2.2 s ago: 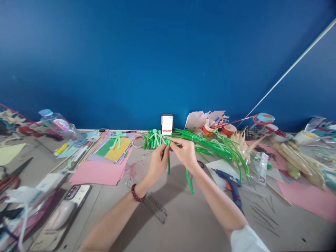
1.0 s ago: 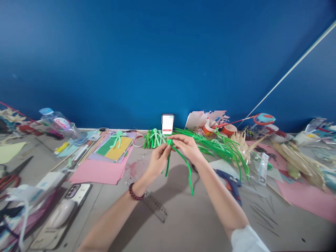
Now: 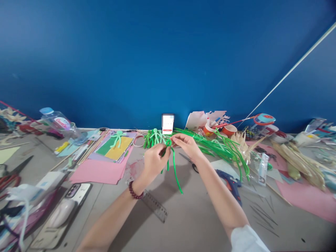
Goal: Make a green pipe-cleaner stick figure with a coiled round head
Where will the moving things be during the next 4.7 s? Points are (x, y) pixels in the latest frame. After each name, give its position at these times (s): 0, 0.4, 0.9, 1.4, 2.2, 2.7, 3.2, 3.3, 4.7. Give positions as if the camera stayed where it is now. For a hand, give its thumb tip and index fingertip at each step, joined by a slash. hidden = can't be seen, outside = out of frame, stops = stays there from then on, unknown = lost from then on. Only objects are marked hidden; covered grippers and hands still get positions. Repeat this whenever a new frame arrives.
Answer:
left hand: (169, 148)/(166, 155) (169, 149)/(166, 156) (169, 149)/(166, 157) (169, 146)/(168, 154) (170, 145)/(172, 146) (170, 143)/(171, 147) (170, 146)/(170, 147) (170, 146)/(169, 145) (167, 143)/(164, 141)
right hand: (173, 138)/(171, 139) (172, 144)/(168, 140) (171, 144)/(167, 140) (173, 141)/(169, 138) (171, 142)/(172, 139) (172, 142)/(171, 141) (169, 144)/(171, 144) (169, 144)/(170, 143) (167, 146)/(166, 141)

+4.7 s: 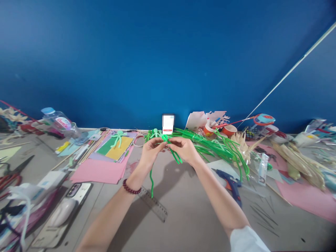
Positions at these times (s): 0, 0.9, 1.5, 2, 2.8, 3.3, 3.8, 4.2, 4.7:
left hand: (167, 143)/(165, 141) (167, 142)/(164, 143) (167, 143)/(164, 141) (167, 143)/(164, 141) (165, 142)/(164, 143) (166, 142)/(165, 142) (164, 144)/(163, 149) stops
right hand: (168, 146)/(166, 141) (170, 146)/(168, 151) (166, 146)/(166, 152) (168, 143)/(165, 146) (165, 144)/(168, 154) (166, 144)/(169, 153) (169, 143)/(168, 144) stops

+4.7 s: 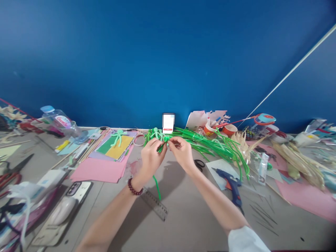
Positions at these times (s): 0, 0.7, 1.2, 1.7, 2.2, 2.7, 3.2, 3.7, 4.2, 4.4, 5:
green pipe-cleaner figure with a long tail: (166, 141) (167, 142) (166, 141) (167, 145) (168, 146) (169, 146) (170, 147) (170, 147) (169, 146) (168, 144) (168, 142)
right hand: (169, 142)/(169, 143) (169, 143)/(168, 143) (167, 142)/(168, 143) (169, 141)/(169, 141) (171, 142)/(169, 142) (175, 137)/(173, 137) (173, 139)/(171, 139) (173, 141)/(171, 141) (172, 140)/(171, 141) (171, 140)/(170, 140) (171, 141)/(173, 143)

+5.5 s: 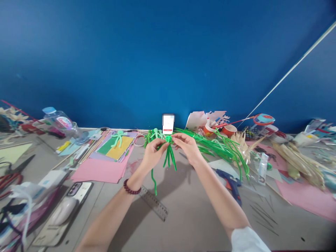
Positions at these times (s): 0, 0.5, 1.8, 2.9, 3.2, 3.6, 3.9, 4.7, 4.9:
right hand: (173, 139)/(172, 137) (174, 141)/(169, 140) (177, 142)/(173, 144) (173, 142)/(171, 144) (173, 142)/(171, 143) (173, 143)/(171, 143) (173, 142)/(171, 144) (171, 143)/(170, 141) (171, 142)/(170, 141)

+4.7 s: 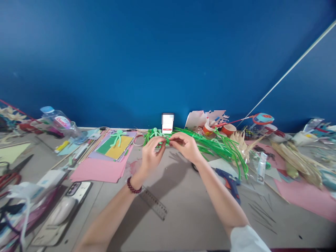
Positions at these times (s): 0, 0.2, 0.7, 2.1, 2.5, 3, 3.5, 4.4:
right hand: (171, 142)/(169, 140) (170, 142)/(169, 141) (171, 143)/(170, 143) (172, 145)/(171, 146) (173, 147)/(172, 144) (170, 150)/(171, 142) (173, 141)/(174, 136) (171, 141)/(172, 140)

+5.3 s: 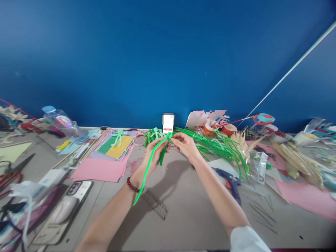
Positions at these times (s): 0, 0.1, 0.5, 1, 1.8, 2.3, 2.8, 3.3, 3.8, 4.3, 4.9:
green pipe-cleaner figure with a long tail: (166, 143) (166, 143) (166, 144) (166, 143) (167, 142) (167, 145) (167, 145) (168, 144) (168, 144) (167, 146) (166, 160)
left hand: (167, 144)/(169, 140) (168, 143)/(170, 141) (171, 143)/(170, 142) (169, 144)/(169, 143) (170, 144)/(171, 147) (172, 146)/(173, 146) (172, 146)/(174, 147) (172, 145)/(174, 147) (171, 146)/(173, 150) (172, 146)/(173, 150) (170, 158)/(171, 159)
right hand: (172, 139)/(172, 139) (173, 138)/(173, 138) (171, 140)/(172, 140) (172, 141)/(171, 142) (174, 139)/(172, 136) (173, 140)/(171, 139) (173, 140)/(171, 139) (174, 139)/(171, 139) (173, 140)/(171, 139) (185, 133)/(181, 132) (231, 180)/(234, 187)

